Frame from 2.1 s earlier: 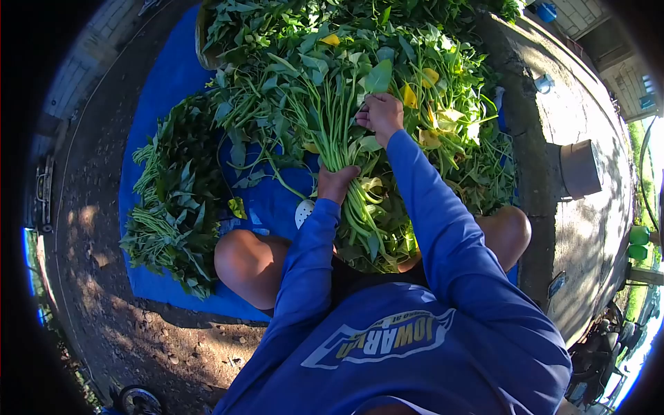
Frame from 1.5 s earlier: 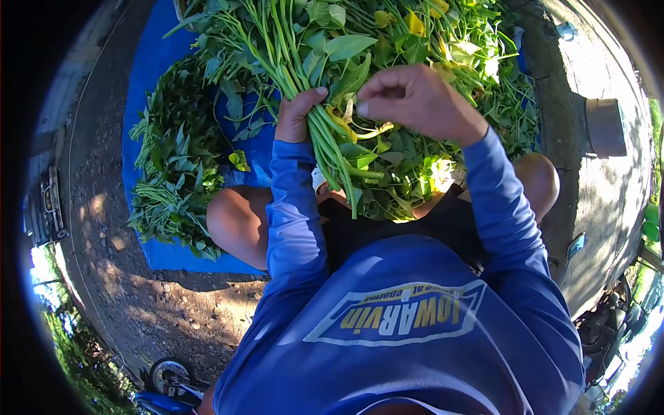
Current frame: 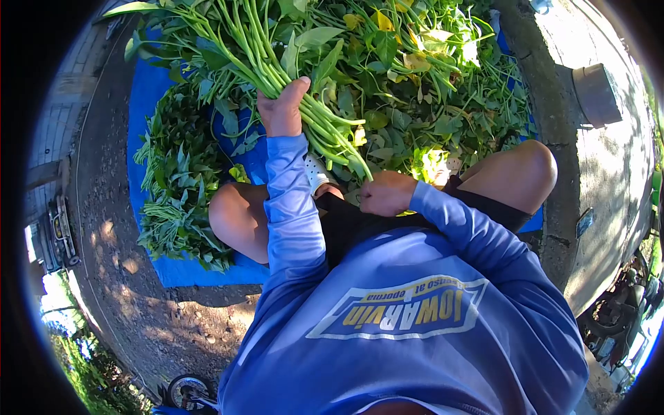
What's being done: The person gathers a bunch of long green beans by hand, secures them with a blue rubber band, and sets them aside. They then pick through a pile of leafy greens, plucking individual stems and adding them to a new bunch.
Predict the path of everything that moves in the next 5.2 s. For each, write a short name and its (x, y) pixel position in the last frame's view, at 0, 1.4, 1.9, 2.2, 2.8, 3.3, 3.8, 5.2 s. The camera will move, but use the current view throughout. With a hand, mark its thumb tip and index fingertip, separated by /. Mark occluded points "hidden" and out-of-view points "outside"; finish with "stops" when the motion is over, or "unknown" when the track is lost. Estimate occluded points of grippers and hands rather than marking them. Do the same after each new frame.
bunch of long green leafy stems: (275, 83) (255, 93) (248, 84) (249, 84) (251, 83) (265, 83) (281, 83) (315, 99)
leafy water spinach stem: hidden hidden (372, 25) (373, 24) (401, 8) outside outside hidden
left hand: (301, 79)/(294, 68) (276, 80)/(273, 71) (271, 82)/(269, 78) (271, 80)/(266, 75) (278, 84)/(273, 74) (287, 84)/(285, 76) (305, 88)/(307, 82) (337, 100)/(337, 95)
right hand: (365, 207)/(370, 204) (384, 133)/(381, 128) (380, 49)/(413, 22) (384, 54)/(402, 35) (434, 33)/(453, 33) outside (472, 40)/(456, 21) (365, 129)/(359, 118)

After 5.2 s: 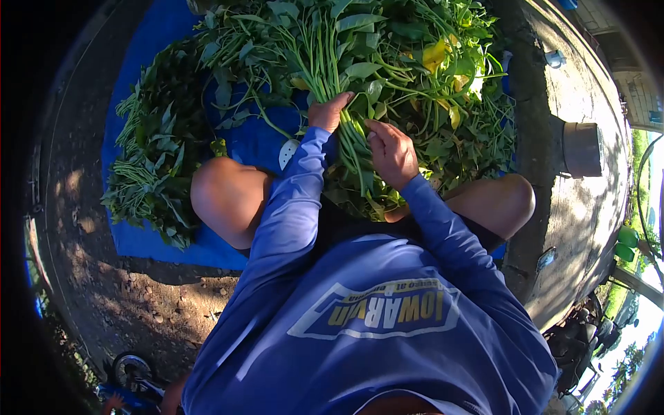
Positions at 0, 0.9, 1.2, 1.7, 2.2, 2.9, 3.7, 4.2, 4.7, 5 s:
bunch of long green leafy stems: (326, 91) (289, 70) (290, 70) (326, 74) (328, 83) (332, 90) (306, 78) (274, 71) (298, 70) (311, 73)
leafy water spinach stem: hidden (377, 51) (375, 46) outside outside hidden hidden hidden hidden hidden
leafy water spinach stem: hidden hidden hidden hidden hidden hidden (369, 57) (373, 43) outside outside
left hand: (347, 98)/(348, 93) (314, 68)/(306, 57) (316, 77)/(303, 64) (349, 84)/(340, 74) (352, 89)/(343, 81) (357, 89)/(329, 89) (328, 82)/(316, 72) (301, 73)/(286, 62) (322, 74)/(314, 64) (334, 80)/(332, 74)
right hand: (374, 134)/(371, 121) (412, 148)/(413, 133) (385, 78)/(390, 72) (483, 9)/outside outside (361, 108)/(359, 112) (375, 177)/(367, 166) (386, 64)/(390, 58) outside outside

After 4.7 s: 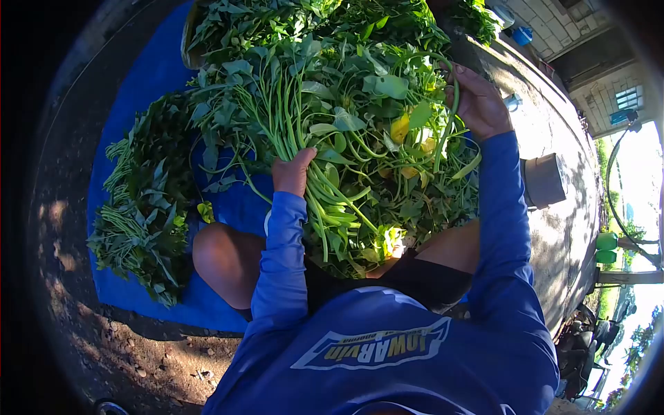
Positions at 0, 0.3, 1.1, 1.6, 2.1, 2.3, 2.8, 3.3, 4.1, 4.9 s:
bunch of long green leafy stems: (290, 145) (301, 148) (316, 157) (306, 156) (308, 158) (312, 156) (305, 155) (301, 150) (269, 146) (287, 145)
leafy water spinach stem: (441, 64) (450, 38) hidden hidden hidden hidden hidden hidden hidden hidden
leafy water spinach stem: hidden hidden hidden hidden hidden hidden hidden (379, 155) (357, 134) (439, 15)
left hand: (312, 150)/(304, 140) (321, 155)/(319, 149) (332, 163)/(336, 167) (326, 163)/(323, 163) (329, 165)/(327, 164) (333, 165)/(331, 163) (324, 159)/(325, 159) (324, 151)/(318, 144) (291, 142)/(281, 132) (311, 151)/(310, 147)
right hand: (461, 69)/(450, 63) (472, 65)/(461, 49) (343, 166)/(346, 172) (370, 160)/(368, 156) (355, 160)/(352, 164) (338, 155)/(342, 155) (392, 178)/(392, 177) (402, 204)/(405, 185) (383, 158)/(384, 153) (467, 54)/(457, 45)

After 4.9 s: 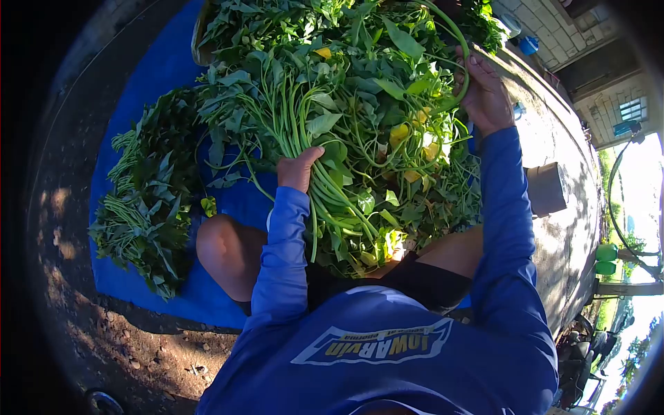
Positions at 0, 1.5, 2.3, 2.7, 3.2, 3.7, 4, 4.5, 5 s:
bunch of long green leafy stems: (295, 143) (318, 156) (312, 162) (315, 161) (300, 150) (289, 151) (271, 147) (310, 154) (312, 154)
leafy water spinach stem: (446, 23) (334, 122) hidden hidden hidden hidden hidden hidden hidden
water spinach stem with a yellow leaf: hidden hidden hidden hidden hidden hidden (412, 153) (425, 139) (473, 97)
left hand: (318, 150)/(317, 146) (339, 163)/(335, 157) (334, 165)/(330, 158) (337, 177)/(337, 174) (323, 153)/(322, 151) (309, 145)/(309, 142) (286, 137)/(296, 135) (324, 159)/(326, 159) (326, 159)/(328, 159)
right hand: (471, 62)/(462, 52) (328, 138)/(334, 138) (322, 146)/(322, 142) (297, 105)/(296, 104) (364, 193)/(367, 182) (375, 219)/(373, 215) (404, 229)/(402, 219) (434, 142)/(434, 143) (487, 108)/(479, 98)

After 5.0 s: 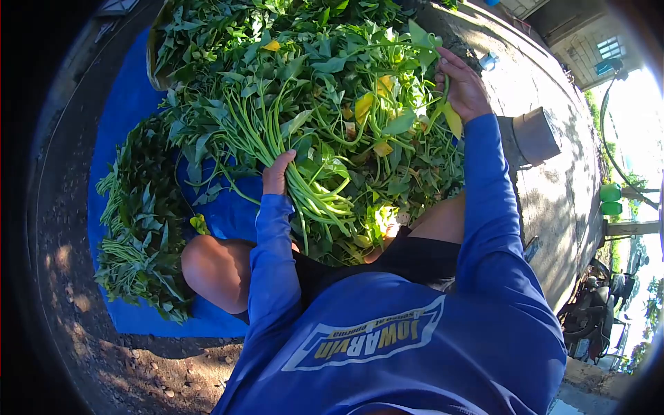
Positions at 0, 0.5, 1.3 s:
water spinach stem with a yellow leaf: (427, 52) (372, 93) (373, 71)
right hand: (445, 60)/(436, 51) (400, 98)/(382, 105) (372, 81)/(373, 72)

